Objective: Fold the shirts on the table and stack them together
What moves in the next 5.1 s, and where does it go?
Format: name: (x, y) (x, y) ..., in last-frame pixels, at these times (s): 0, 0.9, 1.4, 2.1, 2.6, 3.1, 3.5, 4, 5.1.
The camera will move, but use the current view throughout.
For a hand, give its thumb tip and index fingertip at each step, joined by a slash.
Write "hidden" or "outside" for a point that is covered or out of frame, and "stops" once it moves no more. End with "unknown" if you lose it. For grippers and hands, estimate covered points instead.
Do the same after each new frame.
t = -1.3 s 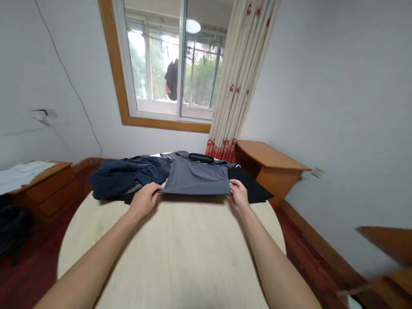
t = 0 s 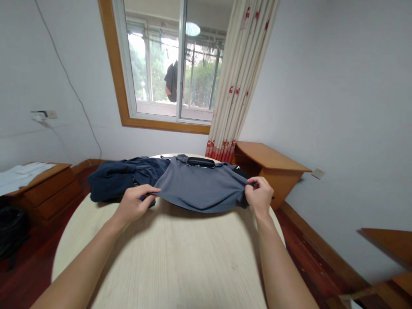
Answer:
gray-blue polo shirt with black collar: (201, 187) (210, 222) (206, 223) (207, 221) (201, 228) (198, 229) (200, 223) (199, 226) (194, 261)
left hand: (155, 194)/(160, 193) (196, 232)/(198, 215) (192, 242)/(194, 220) (200, 291)/(201, 270) (193, 253)/(193, 251) (178, 213)/(178, 204) (177, 175)/(172, 168) (149, 164)/(145, 160) outside/(155, 303)
right hand: (249, 187)/(247, 183) (198, 206)/(196, 197) (215, 202)/(214, 196) (252, 216)/(251, 217) (198, 203)/(197, 196) (207, 197)/(207, 192) (207, 199)/(206, 194) (206, 199)/(206, 193) (204, 220)/(207, 213)

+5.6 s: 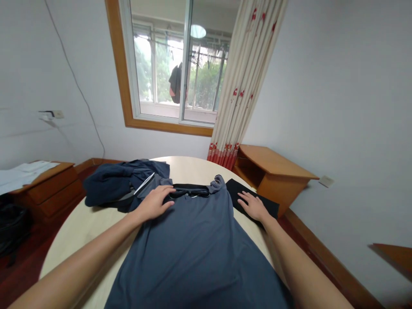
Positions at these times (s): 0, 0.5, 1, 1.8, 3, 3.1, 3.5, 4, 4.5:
gray-blue polo shirt with black collar: (192, 249) (191, 241) (190, 241) (195, 233) (192, 232) (191, 234) (193, 244) (191, 231) (189, 222)
left hand: (173, 201)/(176, 191) (172, 201)/(173, 187) (171, 200)/(173, 192) (179, 165)/(178, 163) (155, 182)/(156, 175) (175, 208)/(176, 199) (177, 250)/(181, 227) (184, 205)/(183, 196) (183, 187)/(180, 183)
right hand: (239, 199)/(238, 193) (239, 188)/(243, 186) (222, 189)/(216, 178) (253, 185)/(252, 190) (233, 188)/(232, 185) (224, 196)/(223, 194) (232, 222)/(230, 217) (192, 204)/(194, 195) (202, 187)/(204, 180)

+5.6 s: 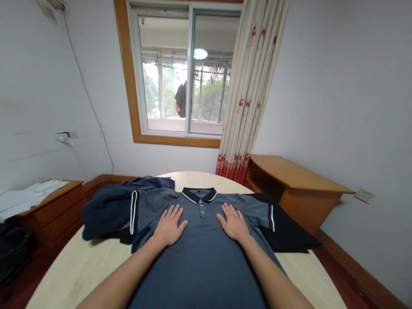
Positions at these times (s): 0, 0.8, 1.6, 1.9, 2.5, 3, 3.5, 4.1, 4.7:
gray-blue polo shirt with black collar: (201, 253) (202, 254) (199, 269) (198, 266) (200, 269) (197, 270) (198, 267) (196, 270) (196, 269)
left hand: (187, 221)/(183, 210) (193, 228)/(189, 213) (194, 229)/(188, 213) (191, 224)/(181, 211) (192, 227)/(185, 213) (147, 198)/(136, 190) (144, 195)/(139, 194) (164, 206)/(159, 208) (160, 206)/(156, 213)
right hand: (218, 214)/(222, 206) (209, 225)/(209, 213) (217, 219)/(218, 210) stops

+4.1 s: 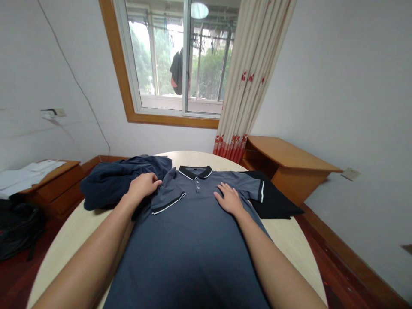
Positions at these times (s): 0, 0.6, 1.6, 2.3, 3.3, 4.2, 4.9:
left hand: (161, 182)/(157, 183) (157, 182)/(154, 188) (163, 165)/(158, 169) (175, 185)/(169, 175) (177, 194)/(171, 186) unknown

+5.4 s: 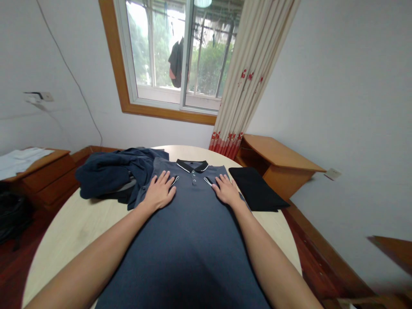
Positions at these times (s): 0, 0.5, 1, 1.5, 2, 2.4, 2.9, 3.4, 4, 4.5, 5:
gray-blue polo shirt with black collar: (190, 225) (188, 223) (191, 219) (191, 221) (188, 223) (189, 234) (190, 242) (190, 242) (191, 243) (196, 248) (201, 248)
right hand: (212, 185)/(216, 178) (208, 177)/(211, 173) (210, 170)/(215, 166) (206, 169)/(211, 165) (196, 179)/(202, 172) (207, 201)/(212, 191) (186, 226)/(189, 208) (225, 233)/(225, 219) (232, 233)/(233, 220) stops

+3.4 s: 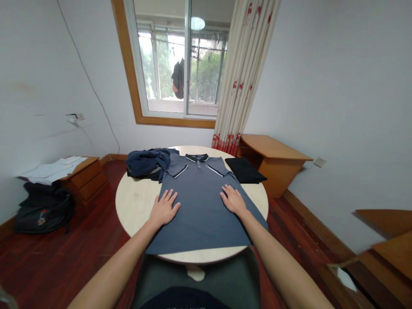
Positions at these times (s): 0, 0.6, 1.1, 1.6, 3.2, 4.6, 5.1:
gray-blue polo shirt with black collar: (200, 199) (200, 199) (204, 199) (207, 198) (213, 197) (209, 189) (210, 186)
left hand: (179, 204)/(177, 194) (166, 208)/(158, 196) (179, 210)/(177, 191) (203, 232)/(209, 217) unknown
right hand: (221, 193)/(222, 188) (226, 194)/(228, 189) (226, 194)/(228, 188) (225, 193)/(225, 188) (194, 198)/(188, 198) (190, 184)/(189, 182) (200, 196)/(197, 193)

